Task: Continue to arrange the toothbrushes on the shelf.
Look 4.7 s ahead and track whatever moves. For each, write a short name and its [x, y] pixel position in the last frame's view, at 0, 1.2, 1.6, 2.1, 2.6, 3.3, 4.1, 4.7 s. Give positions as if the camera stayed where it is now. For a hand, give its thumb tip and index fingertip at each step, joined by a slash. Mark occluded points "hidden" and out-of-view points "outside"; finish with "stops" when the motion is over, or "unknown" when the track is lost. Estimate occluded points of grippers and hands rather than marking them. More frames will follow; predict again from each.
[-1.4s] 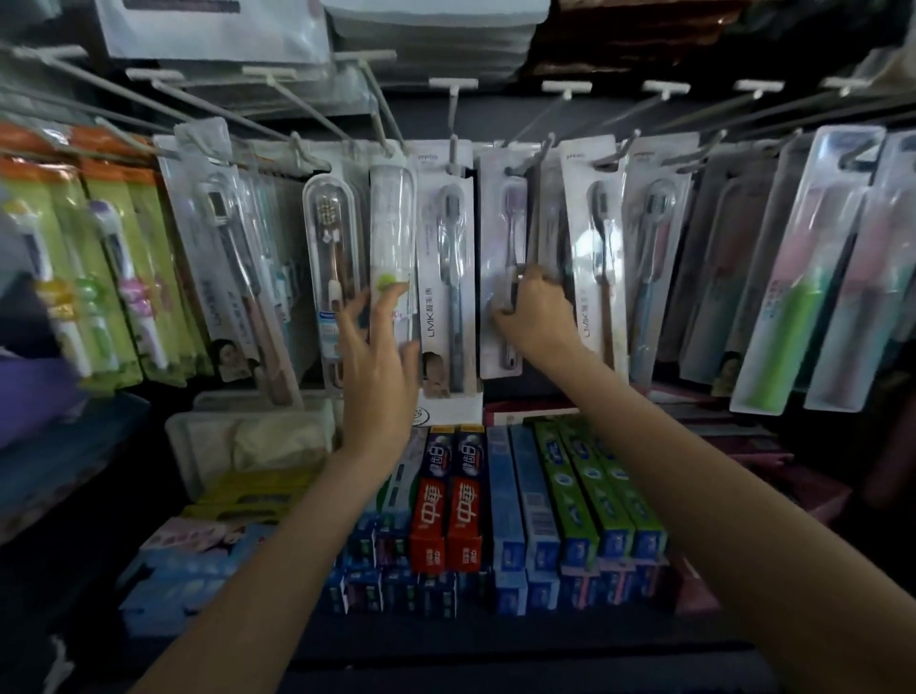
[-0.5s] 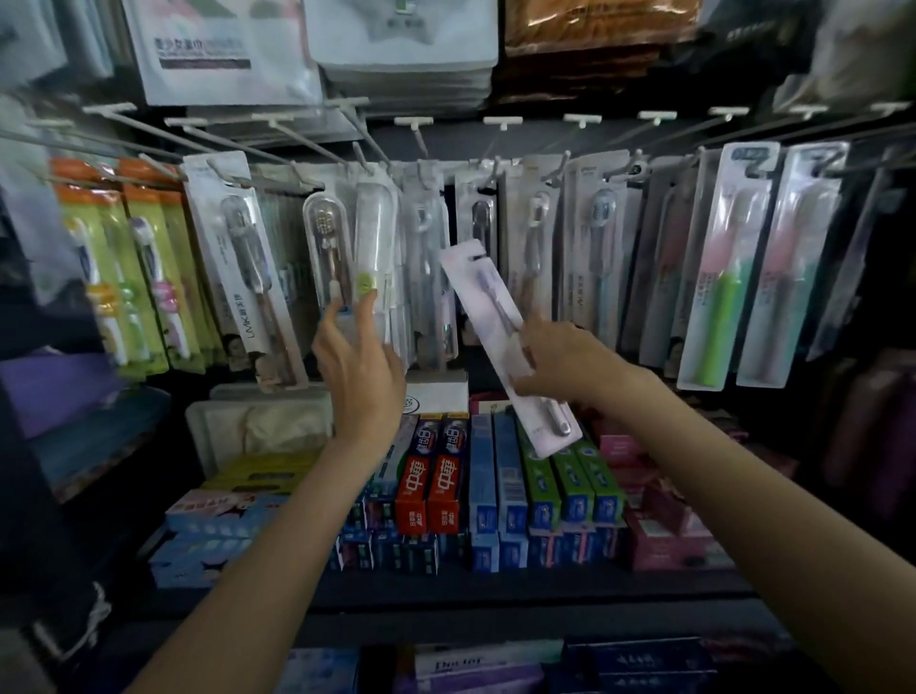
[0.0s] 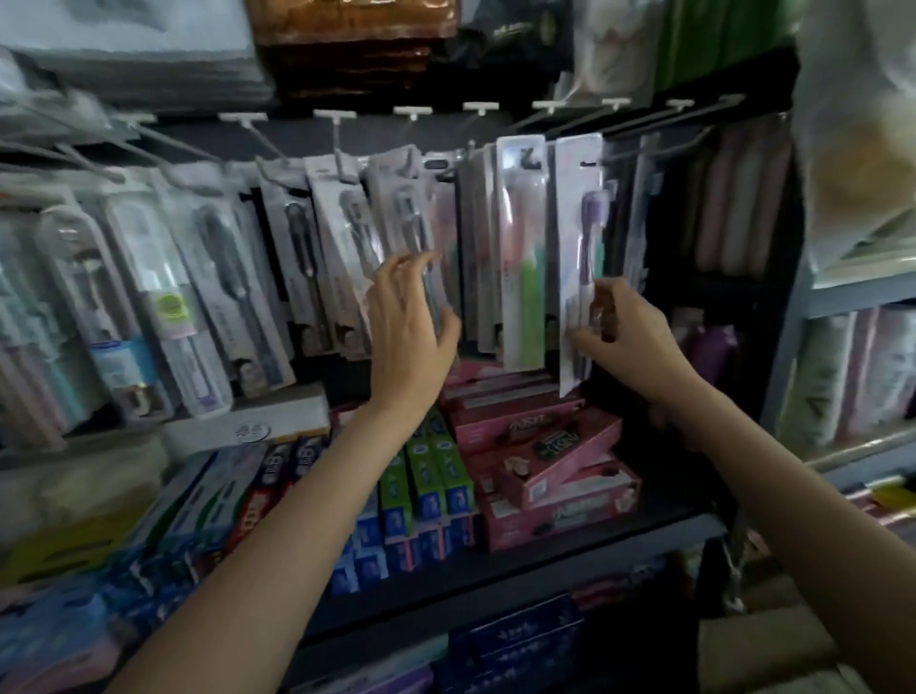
purple toothbrush in pale card pack: [581, 260] [610, 226] [610, 226] hidden hidden hidden hidden hidden
gold toothbrush in white card pack: [351, 255] [351, 255] [351, 255] [335, 259] [330, 263] [253, 269] [209, 277] [209, 277]
blue toothbrush in white card pack: [232, 283] [232, 283] [232, 283] [232, 283] [232, 283] [232, 283] [232, 283] [278, 260]
toothbrush in clear tube with green label: [169, 303] [169, 303] [169, 303] [169, 303] [169, 303] [146, 295] [145, 298] [145, 303]
left hand: [443, 301]/[434, 256] [439, 320]/[425, 287] [260, 352]/[240, 310] [194, 341]/[126, 300] [195, 343]/[141, 308] [172, 347]/[125, 309] stops
right hand: [572, 330]/[586, 293] [567, 240]/[572, 215] [380, 300]/[390, 268] [331, 325]/[368, 300] [373, 290]/[376, 248] [301, 275]/[314, 239] [246, 292]/[284, 256] [322, 300]/[323, 267]

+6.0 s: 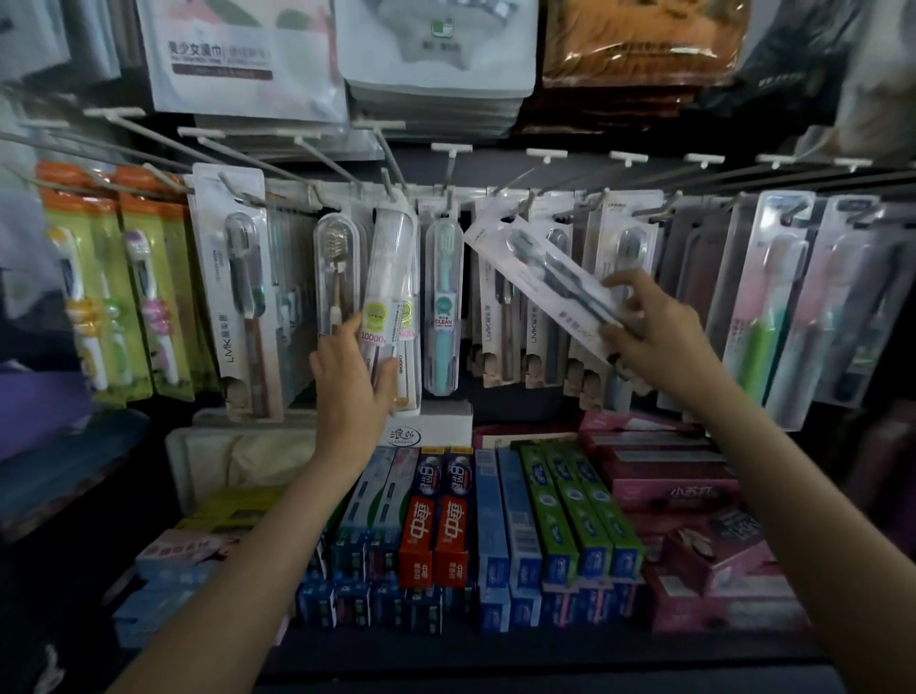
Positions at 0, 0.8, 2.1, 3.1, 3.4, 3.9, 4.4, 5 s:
teal toothbrush in clear tube: [444, 305] [444, 305] [492, 275] [355, 282] [314, 276] [322, 281] [305, 279] [252, 312]
brown toothbrush in white card pack: [240, 293] [240, 293] [240, 293] [240, 293] [215, 294] [184, 285] [175, 282] [226, 305]
left hand: [390, 355]/[358, 318] [386, 355]/[355, 315] [387, 354]/[357, 314] [286, 330]/[181, 270] [248, 340]/[190, 276] [211, 332]/[146, 261] [196, 332]/[152, 256] [247, 321]/[234, 292]
right hand: [602, 321]/[597, 279] [586, 335]/[590, 292] [523, 324]/[517, 281] [384, 335]/[377, 270] [346, 325]/[341, 259] [361, 331]/[346, 264] [343, 325]/[330, 256] [289, 311]/[269, 268]

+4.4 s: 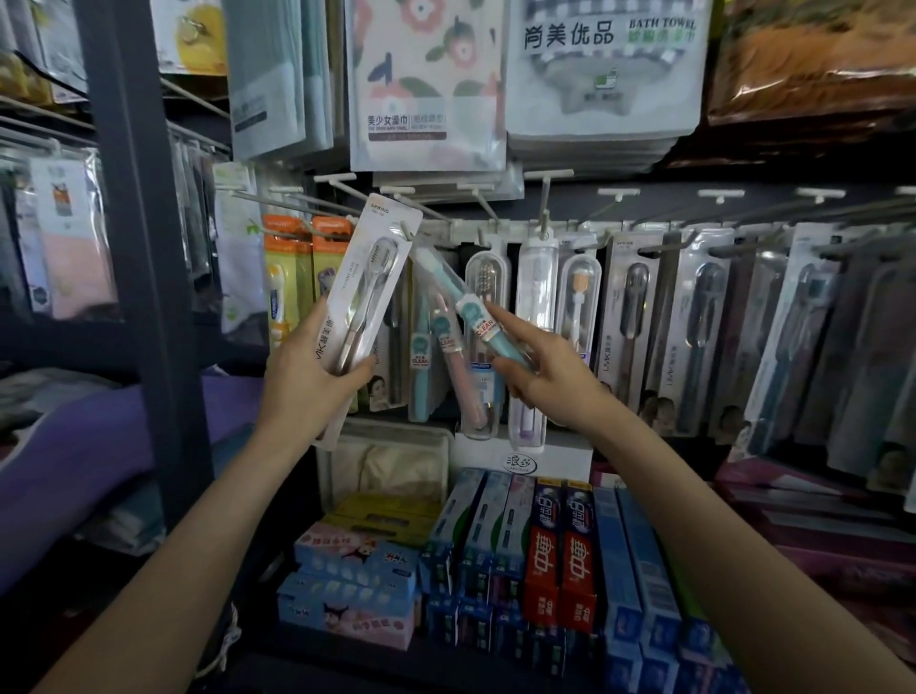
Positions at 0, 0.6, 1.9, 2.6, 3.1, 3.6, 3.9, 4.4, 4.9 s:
teal toothbrush in clear tube: [474, 313] [437, 342] stops
brown toothbrush in white card pack: [362, 312] [400, 333] [408, 334] [459, 271] [687, 387] [648, 337] [648, 329] stops
left hand: [371, 354]/[345, 290] [414, 348]/[402, 321] [346, 348]/[355, 331] [323, 370]/[330, 360] [550, 353]/[515, 310] [545, 374]/[512, 323] [540, 373]/[508, 334] stops
right hand: [491, 355]/[483, 291] [451, 340]/[435, 301] [421, 313]/[410, 266] [464, 275]/[456, 233] [685, 356]/[681, 355] [672, 337]/[666, 327] [699, 361]/[691, 343] [768, 378]/[809, 358] [801, 383]/[801, 352]

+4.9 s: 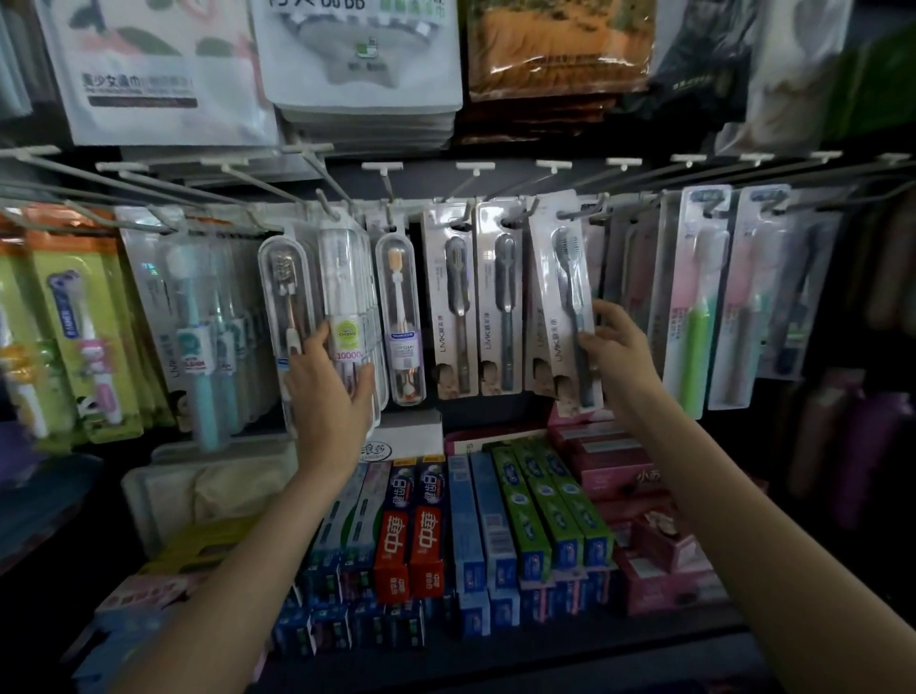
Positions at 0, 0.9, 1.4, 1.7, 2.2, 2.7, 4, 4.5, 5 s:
blue toothbrush in white card pack: [568, 303] [531, 297] [506, 300] stops
gray-green toothbrush in white card pack: hidden [557, 286] [557, 286] [565, 293] [597, 289] [593, 296] [522, 284] [525, 281] [541, 293]
teal toothbrush in pink card pack: hidden hidden hidden hidden [547, 300] [547, 300] [547, 300] [561, 312] [581, 309]
left hand: [367, 361]/[326, 324] [356, 361]/[320, 322] [356, 363]/[320, 322] [351, 362]/[316, 324] [357, 363]/[321, 327] [361, 363]/[323, 326] [486, 311]/[484, 299] [487, 311]/[485, 301] [513, 331]/[517, 326]
right hand: [582, 333]/[581, 306] [554, 324]/[550, 291] [543, 340]/[588, 305] [573, 340]/[589, 298] [624, 344]/[630, 286] [609, 351]/[615, 300] [566, 346]/[591, 321] [599, 341]/[589, 307] [606, 341]/[598, 309]

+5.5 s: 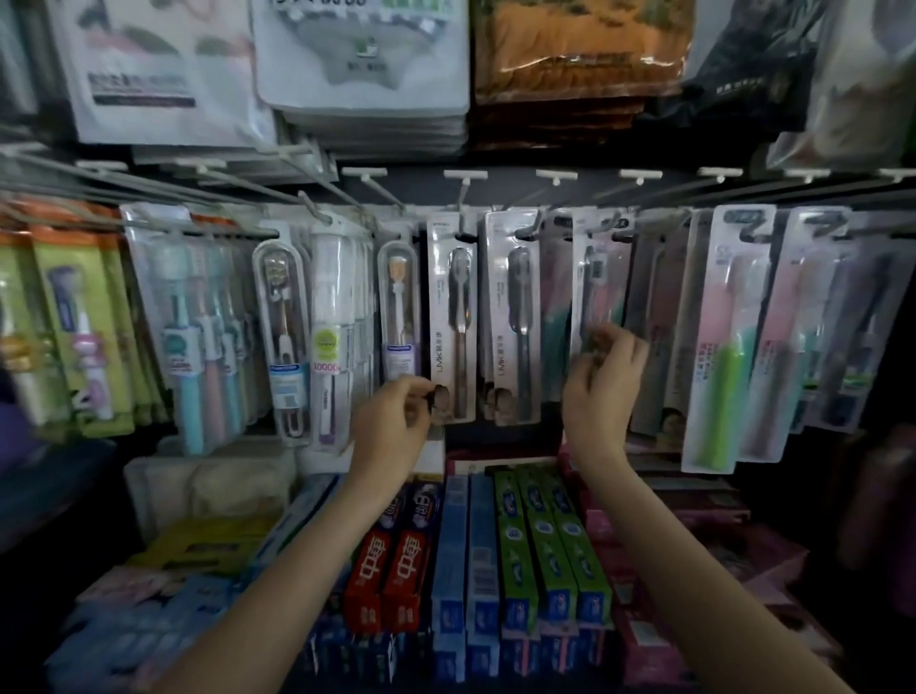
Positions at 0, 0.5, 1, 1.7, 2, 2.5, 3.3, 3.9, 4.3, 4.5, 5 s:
gray-green toothbrush in white card pack: [598, 303] [571, 323] stops
orange-headed toothbrush in clear case: [399, 322] [397, 326] [411, 334] [251, 364] [262, 357] [248, 359] [179, 373] stops
teal-headed toothbrush in clear case: hidden hidden [388, 306] [388, 306] [388, 306] [388, 306] [397, 324] [416, 351] [313, 370] [284, 365] [273, 366]
left hand: [424, 405]/[435, 383] [339, 373]/[309, 329] [328, 373]/[302, 342] [218, 403]/[196, 385] [207, 408]/[190, 381] [217, 407]/[199, 386] [213, 401]/[194, 385] [213, 404]/[193, 386] [204, 411]/[184, 381] [192, 412]/[173, 382] [195, 416]/[176, 388]
right hand: [589, 354]/[590, 327] [380, 350]/[423, 317] [392, 358]/[423, 339] [268, 389]/[292, 299] [282, 366]/[323, 288] [279, 366]/[310, 278] [389, 339]/[423, 314] [397, 378]/[420, 340] [308, 379]/[332, 290] [280, 369]/[301, 281] [270, 374]/[298, 284]

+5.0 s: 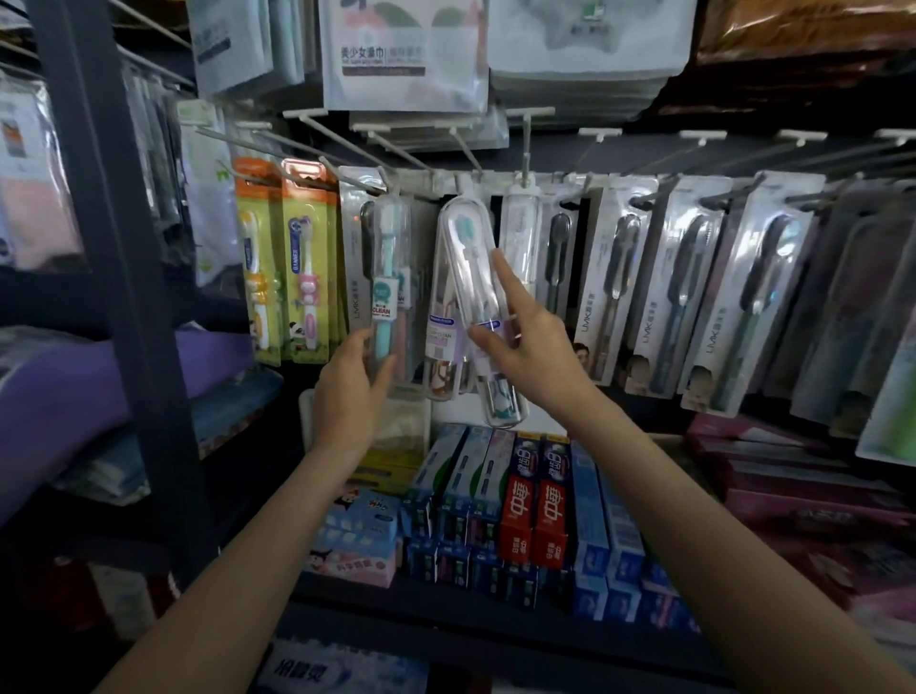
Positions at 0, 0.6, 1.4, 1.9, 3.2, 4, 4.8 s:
gray-green toothbrush in white card pack: [753, 295] [753, 295] [765, 284] [767, 279] [585, 270] [558, 273] [558, 273]
teal-headed toothbrush in clear case: [481, 310] [445, 298] stops
left hand: [393, 352]/[375, 327] [472, 341]/[473, 287] [534, 333]/[537, 275] [512, 338]/[527, 284] [506, 338]/[523, 294] [506, 341]/[520, 298] [661, 360]/[632, 315]
right hand: [472, 318]/[501, 239] [610, 345]/[628, 303] [762, 361]/[794, 309] [755, 361]/[792, 313] [621, 322]/[626, 260] [607, 344]/[612, 317] [712, 356]/[736, 332]

